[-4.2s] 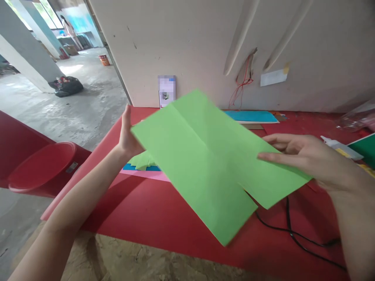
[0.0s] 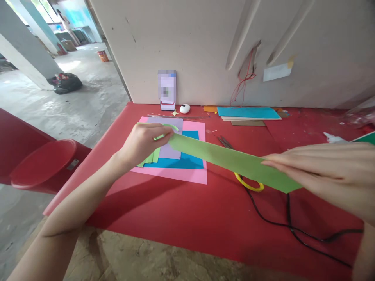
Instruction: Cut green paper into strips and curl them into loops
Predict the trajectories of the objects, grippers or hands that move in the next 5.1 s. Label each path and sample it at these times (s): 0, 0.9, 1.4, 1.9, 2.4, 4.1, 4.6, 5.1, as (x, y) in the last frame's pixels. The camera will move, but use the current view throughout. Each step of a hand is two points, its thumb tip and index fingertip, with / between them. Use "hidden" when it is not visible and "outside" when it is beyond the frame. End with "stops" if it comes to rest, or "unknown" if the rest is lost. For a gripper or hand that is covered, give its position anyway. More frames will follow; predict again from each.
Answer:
green paper sheet: (220, 157) (208, 127) (191, 139) (214, 135) (227, 97) (226, 140) (218, 181) (246, 199)
left hand: (170, 133)/(173, 136) (185, 144)/(190, 131) (187, 149)/(194, 144) (184, 140)/(185, 143) (184, 133)/(179, 140) (185, 135)/(183, 143) (187, 147)/(186, 148) (182, 134)/(175, 141)
right hand: (281, 159)/(267, 167) (235, 143)/(232, 139) (225, 142)/(204, 149) (237, 142)/(237, 136) (237, 142)/(240, 148) (246, 136)/(245, 147) (237, 146)/(236, 147) (232, 144)/(248, 155)

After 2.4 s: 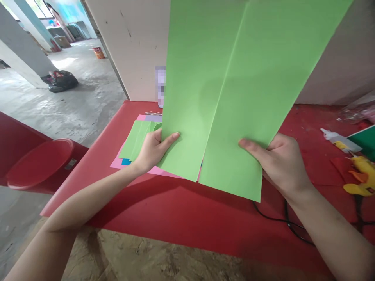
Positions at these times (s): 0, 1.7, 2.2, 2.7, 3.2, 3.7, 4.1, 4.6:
green paper sheet: (226, 94) (225, 137) (216, 179) (244, 196) (243, 185) (198, 182) (189, 178) (215, 102)
green paper half sheet: hidden hidden hidden (165, 181) (147, 159) (150, 156) stops
left hand: (182, 131)/(177, 138) (183, 133)/(182, 140) (185, 145)/(185, 146) (180, 132)/(174, 139) (155, 123)/(152, 117) (200, 165)/(206, 165) (192, 144)/(214, 160) (223, 146)/(223, 91)
right hand: (236, 139)/(239, 145) (244, 132)/(243, 144) (235, 143)/(234, 144) (231, 141)/(246, 152) (236, 140)/(239, 143) (210, 157)/(216, 160) (208, 151)/(206, 147) (220, 95)/(222, 91)

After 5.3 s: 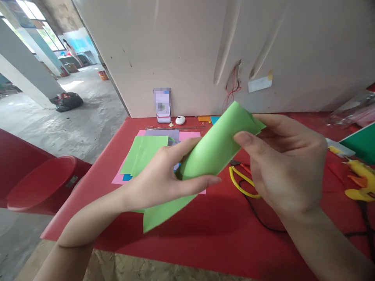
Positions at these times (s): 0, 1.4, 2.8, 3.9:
green paper sheet: (208, 156) (195, 161) (168, 216) (183, 215)
left hand: (217, 179)/(215, 151) (213, 162)/(215, 158) (204, 188)/(182, 190) (195, 205)/(175, 210)
right hand: (229, 133)/(241, 118) (217, 140)/(229, 165) (208, 185)/(220, 192) (211, 204)/(238, 206)

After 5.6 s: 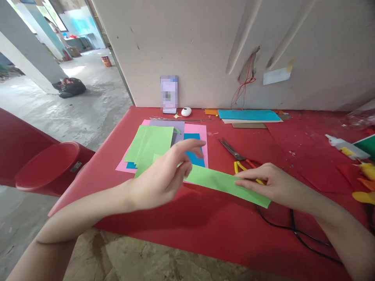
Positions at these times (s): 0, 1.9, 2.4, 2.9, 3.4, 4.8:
green paper sheet: (211, 180) (210, 179) (204, 172) (211, 179) (202, 171) (191, 176)
left hand: (186, 167)/(206, 154) (207, 176)/(205, 179) (181, 161)/(179, 167) (207, 177)/(206, 178) (173, 157)/(174, 162) (173, 172)/(172, 177)
right hand: (232, 181)/(237, 193) (215, 175)/(213, 186) (230, 174)/(225, 185) (215, 174)/(217, 186) (232, 174)/(229, 185) (231, 171)/(228, 184)

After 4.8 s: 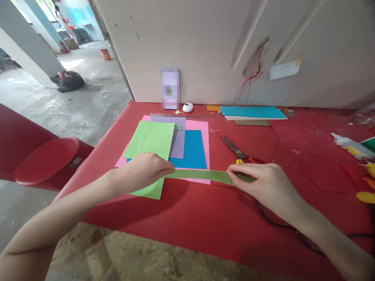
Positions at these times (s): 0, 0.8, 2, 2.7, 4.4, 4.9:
green paper sheet: (193, 174) (170, 179) (175, 178) (191, 175) (203, 165) (204, 170)
left hand: (174, 169)/(173, 175) (179, 172)/(180, 180) (190, 172)/(186, 179) (190, 168)/(189, 176) unknown
right hand: (235, 170)/(232, 182) (245, 163)/(242, 171) (247, 161)/(246, 161) (218, 174)/(208, 182) (250, 171)/(241, 178) (239, 167)/(231, 171)

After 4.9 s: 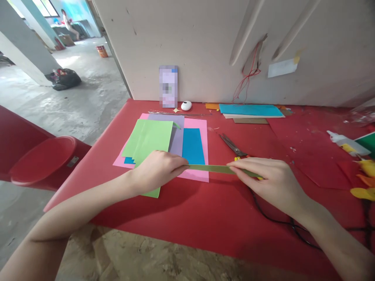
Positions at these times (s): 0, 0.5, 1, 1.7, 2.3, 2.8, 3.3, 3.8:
green paper sheet: (202, 168) (214, 176) (191, 165) (221, 146) (233, 145) (222, 148) (226, 156) (215, 157)
left hand: (189, 167)/(186, 167) (186, 169)/(189, 177) (166, 161)/(164, 170) (200, 174)/(199, 144) (201, 175)/(199, 181) (200, 172)/(200, 146) (191, 154)/(202, 154) (193, 157)/(204, 141)
right hand: (237, 164)/(229, 169) (206, 169)/(198, 177) (248, 162)/(242, 163) (211, 155)/(211, 174) (245, 137)/(253, 158) (231, 144)/(235, 160) (217, 169)/(214, 154) (209, 172)/(201, 156)

